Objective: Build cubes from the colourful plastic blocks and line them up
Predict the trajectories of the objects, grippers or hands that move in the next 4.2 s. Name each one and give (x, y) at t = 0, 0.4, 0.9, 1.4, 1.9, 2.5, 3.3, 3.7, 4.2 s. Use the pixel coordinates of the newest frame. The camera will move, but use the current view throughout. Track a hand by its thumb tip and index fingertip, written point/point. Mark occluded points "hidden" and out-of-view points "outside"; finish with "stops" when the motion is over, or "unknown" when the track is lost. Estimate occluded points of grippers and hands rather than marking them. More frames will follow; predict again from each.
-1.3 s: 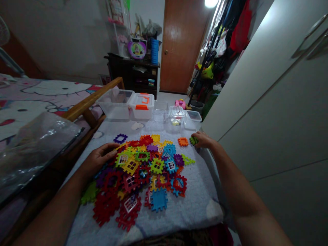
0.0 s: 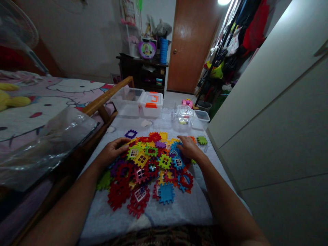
green frame block: (151, 151) (151, 151) (151, 151) (151, 151) (152, 151) (156, 148) (170, 149) (169, 150) (201, 139)
left hand: (131, 146)/(131, 143) (133, 144)/(133, 142) (140, 145)/(140, 141) (147, 155)/(149, 147) (148, 156)/(150, 153) (151, 152)/(154, 150) (129, 140)/(128, 138) (126, 143)/(126, 142) (127, 144)/(127, 144)
right hand: (179, 145)/(177, 138) (179, 143)/(175, 138) (179, 144)/(174, 143) (182, 142)/(178, 141) (178, 144)/(175, 143) (163, 156)/(159, 146) (170, 154)/(170, 144) (171, 157)/(168, 145) (204, 142)/(201, 134)

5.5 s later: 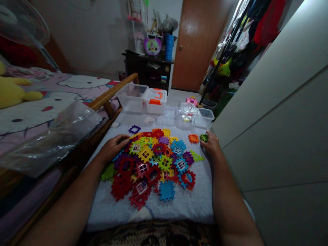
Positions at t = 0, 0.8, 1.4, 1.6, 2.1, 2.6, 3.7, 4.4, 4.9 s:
lime green window block: (165, 163) (164, 163) (174, 145) (174, 145) (173, 146) (172, 143) (170, 144) (170, 144) (184, 132)
lime tile with pink window: (136, 148) (136, 148) (136, 148) (136, 146) (135, 141) (163, 141) (168, 142) hidden hidden
left hand: (130, 141)/(130, 139) (130, 142)/(130, 140) (131, 138)/(132, 135) (141, 146)/(142, 140) (138, 142)/(141, 139) (160, 142)/(156, 139) (169, 146)/(169, 141) (165, 147)/(169, 140) (152, 137)/(154, 133)
right hand: (201, 140)/(204, 132) (163, 171)/(164, 159) (173, 151)/(174, 140) (172, 151)/(173, 141) (171, 152)/(172, 140) (170, 148)/(172, 136) (169, 149)/(169, 136) (168, 149)/(169, 137) (184, 137)/(183, 128)

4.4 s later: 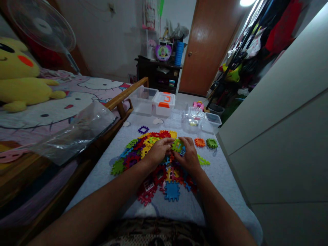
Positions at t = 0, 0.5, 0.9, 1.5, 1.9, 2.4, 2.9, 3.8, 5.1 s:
lime green window block: (177, 146) (190, 136) (189, 139) (188, 138) (190, 139) (188, 139) (186, 139) (184, 138) (188, 137)
left hand: (172, 148)/(176, 142) (161, 137)/(162, 134) (154, 131)/(156, 129) (172, 138)/(171, 136) (169, 140)/(168, 138) (180, 144)/(180, 140) (179, 147)/(179, 147) (155, 131)/(152, 128) (139, 137)/(138, 136)
right hand: (175, 151)/(177, 139) (190, 140)/(189, 131) (190, 144)/(188, 136) (191, 141)/(189, 138) (184, 148)/(181, 143) (190, 144)/(185, 135) (187, 144)/(183, 134) (186, 143)/(181, 131) (198, 143)/(195, 137)

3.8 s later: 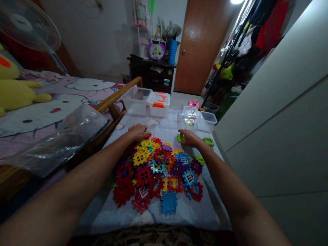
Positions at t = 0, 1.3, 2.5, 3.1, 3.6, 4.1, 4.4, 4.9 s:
left hand: (151, 133)/(147, 129) (133, 141)/(132, 139) (130, 141)/(130, 139) stops
right hand: (183, 143)/(178, 132) (195, 143)/(192, 137) (208, 143)/(205, 132) (209, 146)/(206, 138) (208, 146)/(205, 137) (207, 145)/(204, 134) (191, 142)/(189, 131) (188, 142)/(185, 130)

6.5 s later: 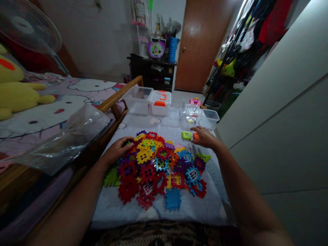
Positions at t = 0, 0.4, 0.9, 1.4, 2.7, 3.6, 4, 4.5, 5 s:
purple square block: hidden hidden hidden hidden (182, 143) (176, 143) (176, 144) (175, 145) (172, 147)
left hand: (134, 144)/(135, 141) (134, 143)/(134, 137) (156, 157)/(160, 148) (161, 164)/(164, 154) (181, 169)/(181, 165) (173, 141)/(174, 143) (176, 146)/(174, 143) (168, 151)/(173, 140) (169, 153)/(170, 143)
right hand: (193, 142)/(189, 131) (185, 149)/(181, 143) (174, 147)/(171, 144) (171, 150)/(168, 142) (182, 149)/(181, 137) (175, 150)/(176, 139) (175, 151)/(175, 139) (174, 152)/(173, 139) (173, 153)/(173, 137)

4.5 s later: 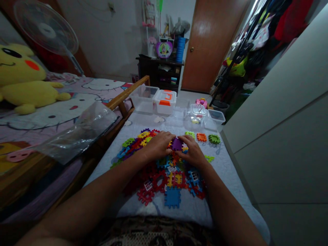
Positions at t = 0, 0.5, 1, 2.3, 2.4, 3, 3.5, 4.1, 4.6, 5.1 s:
purple square block: (177, 144) (174, 145) (181, 133) stops
left hand: (170, 150)/(176, 139) (171, 152)/(173, 142) (176, 137)/(178, 131) (176, 138)/(179, 134) (176, 138)/(179, 133) (146, 128)/(149, 129) (143, 133)/(146, 133) (139, 136)/(141, 135) (141, 150)/(145, 149) (122, 141)/(127, 138)
right hand: (177, 151)/(176, 138) (175, 152)/(175, 136) (210, 133)/(211, 130) (205, 135)/(205, 132) (205, 135)/(205, 132) (202, 136)/(202, 133) (199, 136)/(200, 135) (198, 137)/(198, 135) stops

